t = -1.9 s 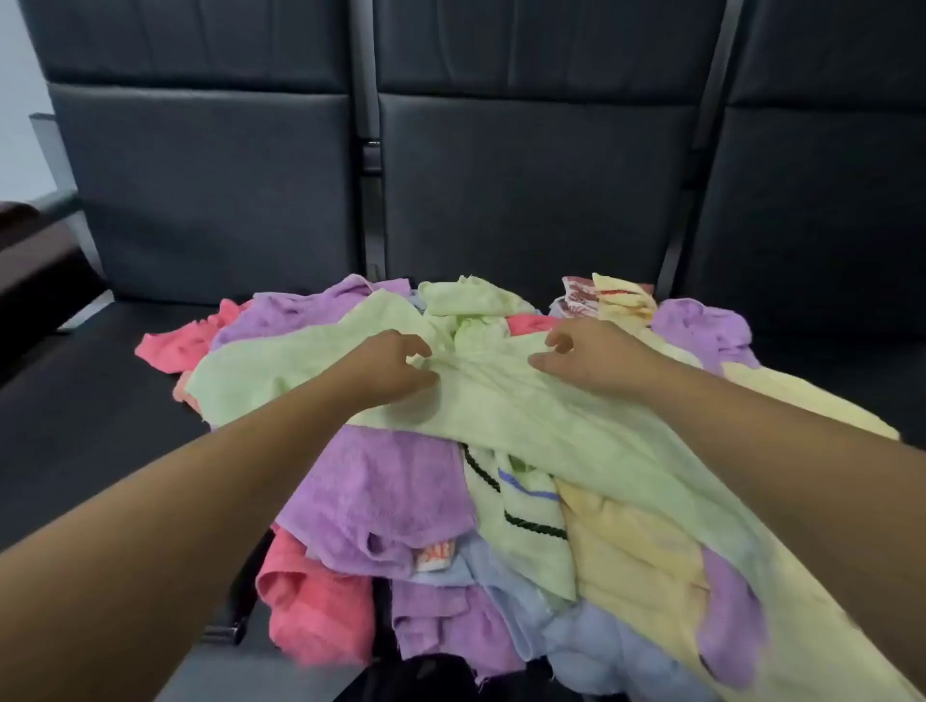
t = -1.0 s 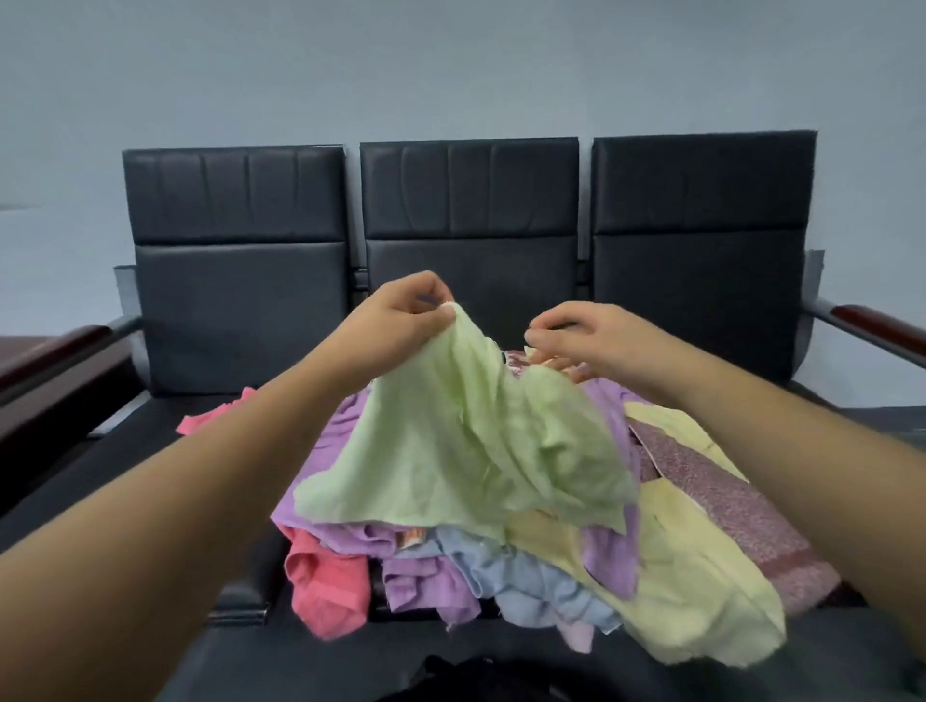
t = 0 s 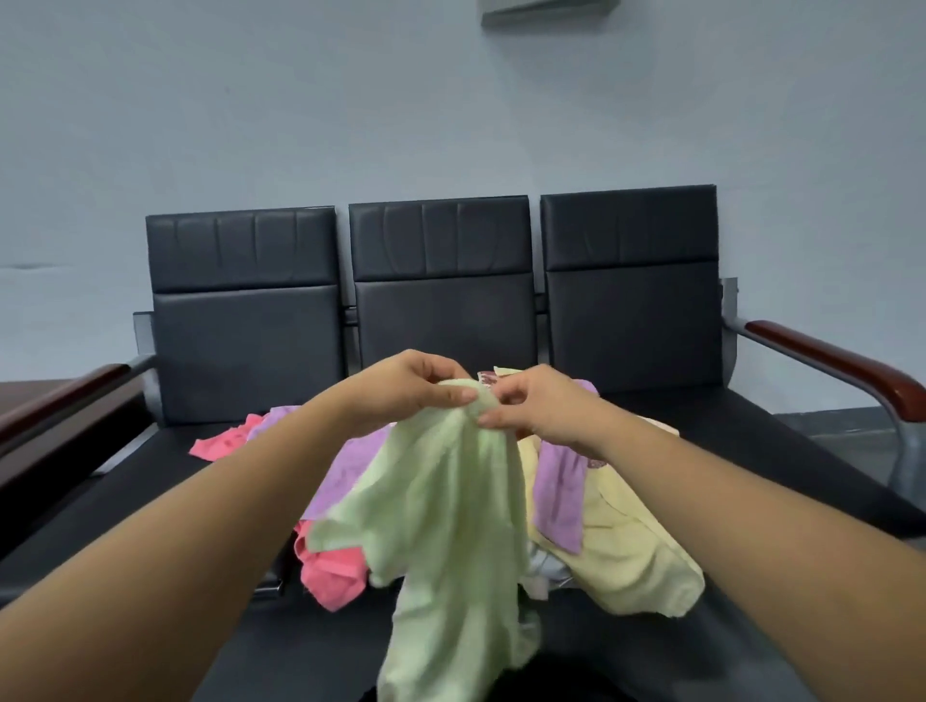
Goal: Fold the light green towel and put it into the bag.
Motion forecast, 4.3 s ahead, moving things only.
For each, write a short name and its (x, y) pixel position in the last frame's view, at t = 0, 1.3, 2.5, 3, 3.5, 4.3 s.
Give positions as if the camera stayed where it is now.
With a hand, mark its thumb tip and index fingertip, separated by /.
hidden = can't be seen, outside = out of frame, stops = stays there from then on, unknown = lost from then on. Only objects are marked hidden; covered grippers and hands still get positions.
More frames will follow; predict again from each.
light green towel: (451, 521) (488, 532) (482, 560) (487, 553) (472, 455) (476, 476)
left hand: (477, 395)/(476, 400) (469, 395)/(468, 405) (425, 495)/(430, 500) (386, 492)/(381, 495) (402, 302)/(409, 300) (463, 303)/(452, 319)
right hand: (470, 424)/(480, 418) (482, 387)/(486, 407) (507, 433)/(510, 411) (571, 390)/(584, 411) (584, 289)/(584, 286) (460, 333)/(473, 334)

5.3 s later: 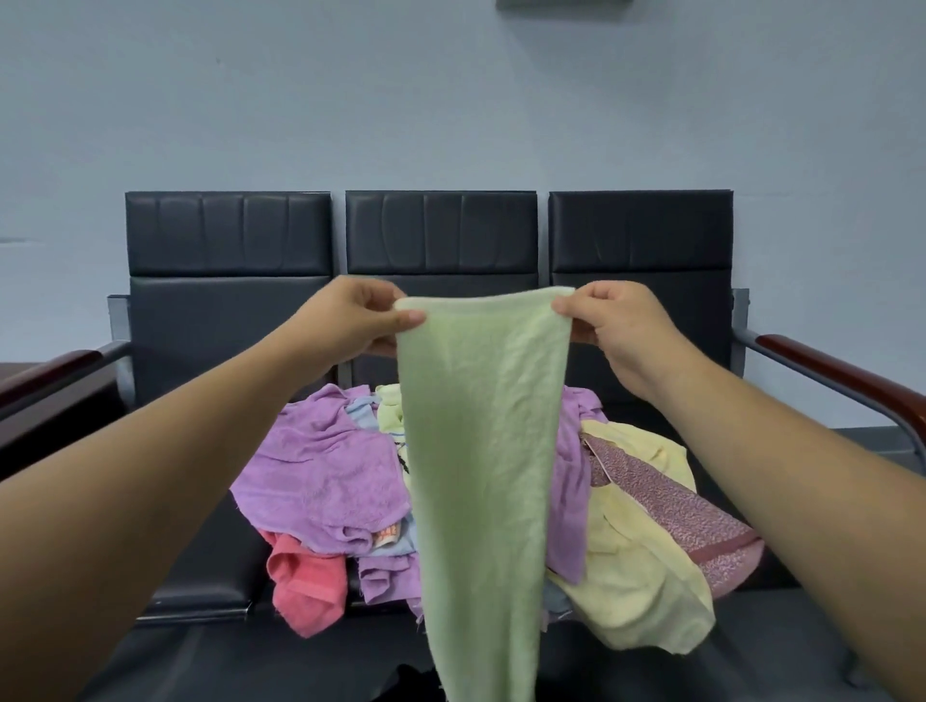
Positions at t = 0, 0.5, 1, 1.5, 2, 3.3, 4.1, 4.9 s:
light green towel: (483, 492) (483, 505) (474, 493) (492, 521) (463, 532) (476, 538) (486, 539) (505, 516)
left hand: (424, 317)/(419, 324) (428, 304)/(429, 308) (482, 364)/(482, 373) (462, 359)/(462, 370) (443, 381)/(459, 372) (429, 436)/(444, 432) (422, 424)/(426, 433) (424, 391)/(427, 403)
right hand: (554, 308)/(557, 316) (539, 324)/(529, 319) (516, 292)/(502, 290) (536, 357)/(517, 376) (481, 445)/(473, 445) (523, 419)/(507, 414) (530, 428)/(526, 426) (541, 384)/(520, 398)

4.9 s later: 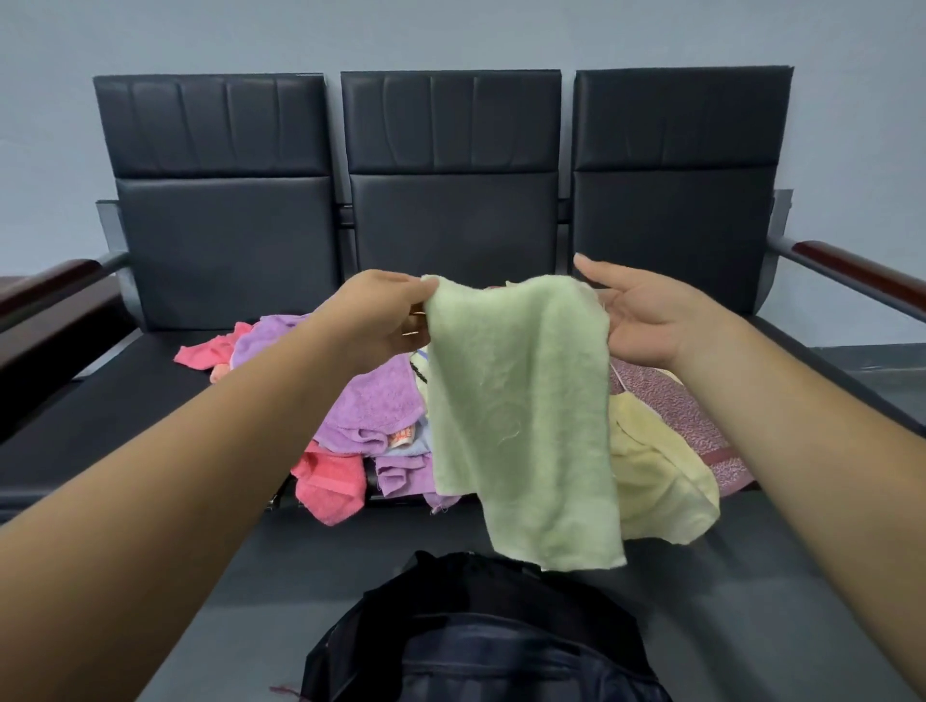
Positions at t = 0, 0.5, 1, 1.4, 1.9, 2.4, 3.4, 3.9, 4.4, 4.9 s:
light green towel: (524, 412) (503, 404) (503, 409) (499, 417) (489, 366) (501, 460) (475, 450) (481, 445) (455, 436) (441, 500)
left hand: (438, 284)/(442, 298) (432, 295)/(427, 317) (428, 301)/(430, 306) (426, 310)/(428, 303) (439, 309)/(424, 236) (423, 356)/(425, 346) (425, 390)/(430, 366) (415, 357)/(413, 361) (415, 397)/(411, 380) (407, 445)/(393, 455)
right hand: (567, 276)/(542, 293) (557, 294)/(541, 304) (565, 304)/(560, 304) (563, 312)/(559, 308) (525, 323)/(529, 263) (505, 369)/(498, 374) (515, 390)/(511, 372) (516, 353)/(502, 348) (511, 382)/(511, 370) (486, 469)/(490, 448)

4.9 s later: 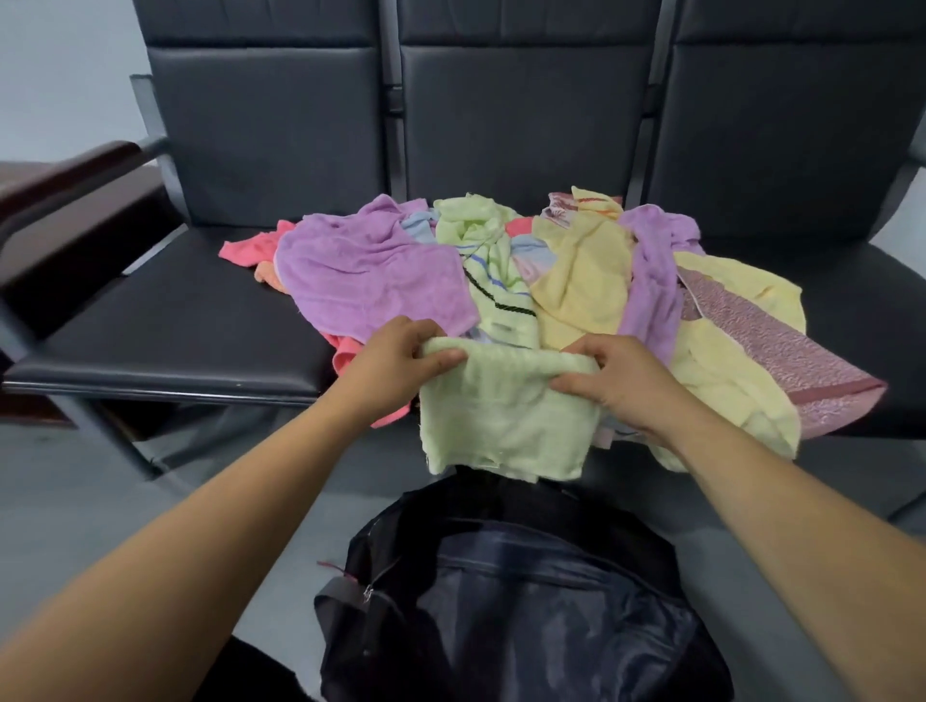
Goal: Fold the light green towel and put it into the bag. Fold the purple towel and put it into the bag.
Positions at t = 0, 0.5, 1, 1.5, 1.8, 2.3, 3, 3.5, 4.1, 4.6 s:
light green towel: (506, 408) (486, 544) (488, 616) (473, 592) (503, 518) (503, 518) (503, 518) hidden hidden hidden
purple towel: (654, 282) (654, 282) (654, 282) (654, 282) (654, 282) (654, 282) (661, 288) (608, 218) (579, 210) (541, 193)
left hand: (462, 351)/(446, 361) (453, 482)/(438, 494) (460, 566)/(452, 565) (447, 551)/(443, 560) (456, 429)/(454, 435) (494, 296)/(486, 262) (520, 273)/(510, 255) (592, 195)/(571, 216) outside outside
right hand: (546, 386)/(551, 364) (524, 513)/(528, 512) (504, 592)/(517, 589) (509, 576)/(527, 572) (494, 461)/(506, 471) (557, 320)/(578, 280) (660, 228)/(660, 257) (704, 36)/(682, 100) outside outside

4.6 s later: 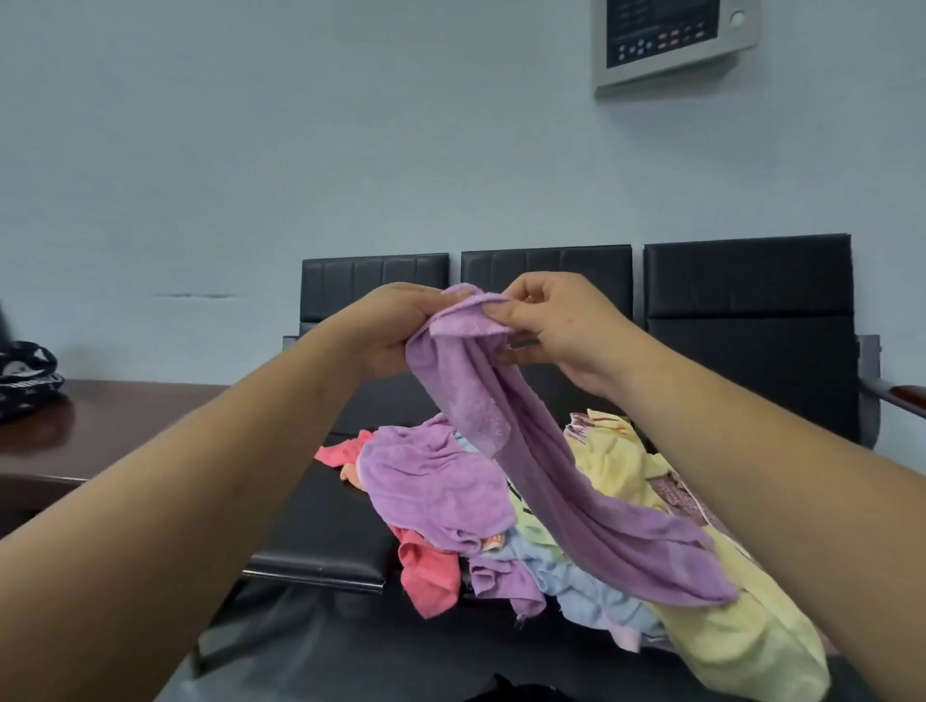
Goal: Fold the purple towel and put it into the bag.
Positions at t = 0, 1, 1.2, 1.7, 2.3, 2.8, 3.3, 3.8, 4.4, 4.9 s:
purple towel: (535, 456) (445, 535) (444, 546) (447, 553) (439, 577) (464, 533) (474, 499) (501, 504) (469, 516) (487, 549)
left hand: (471, 302)/(487, 311) (377, 363)/(390, 376) (362, 372)/(378, 381) (362, 429)/(366, 421) (438, 399)/(433, 409) (411, 428)/(399, 438) (432, 345)/(425, 350) (430, 340)/(427, 350) (473, 450)/(477, 451) (477, 426)/(487, 431)
right hand: (483, 311)/(494, 318) (513, 412)/(517, 409) (537, 430)/(561, 441) (565, 382)/(570, 379) (425, 411)/(445, 417) (516, 379)/(522, 387) (544, 342)/(542, 346) (542, 341)/(538, 342) (504, 351)/(496, 350) (538, 414)/(532, 414)

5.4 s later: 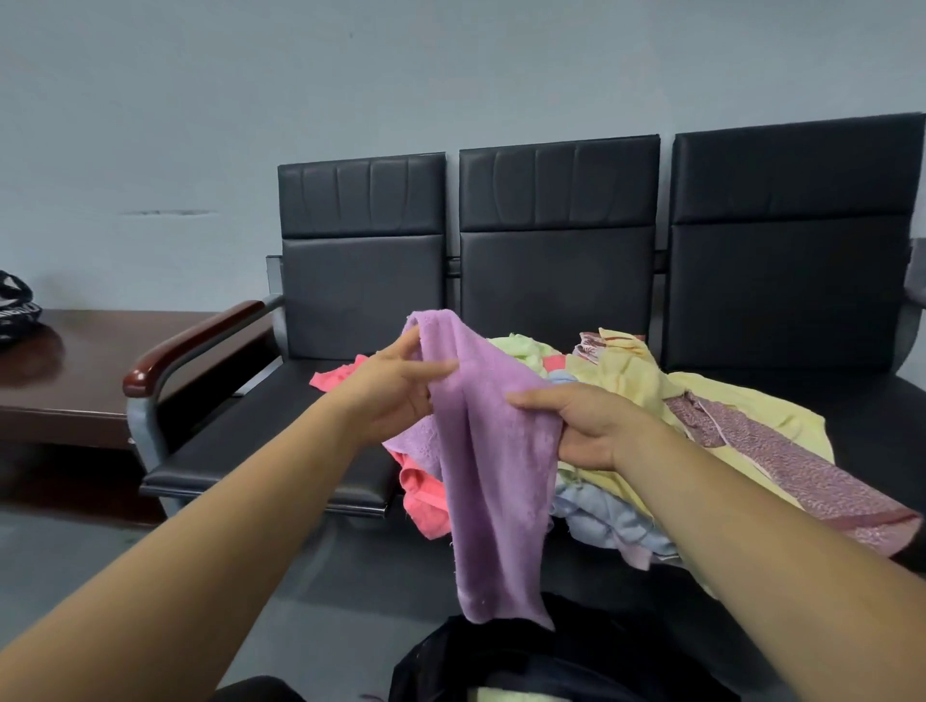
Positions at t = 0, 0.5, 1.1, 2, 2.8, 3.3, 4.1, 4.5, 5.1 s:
purple towel: (495, 463) (508, 497) (517, 451) (525, 462) (514, 458) (518, 460) (521, 437) (521, 426) (537, 481)
left hand: (457, 366)/(467, 328) (447, 359)/(465, 358) (447, 346)/(451, 366) (461, 359)/(468, 349) (448, 346)/(446, 351) (447, 354)/(451, 351) (450, 341)/(448, 338) (476, 374)/(452, 308) (480, 443)/(486, 414)
right hand: (501, 405)/(491, 406) (539, 343)/(527, 349) (548, 344)/(537, 345) (559, 349)/(547, 345) (568, 348)/(566, 344) (575, 352)/(570, 343) (580, 346)/(581, 337) (547, 398)/(557, 308) (568, 446)/(554, 418)

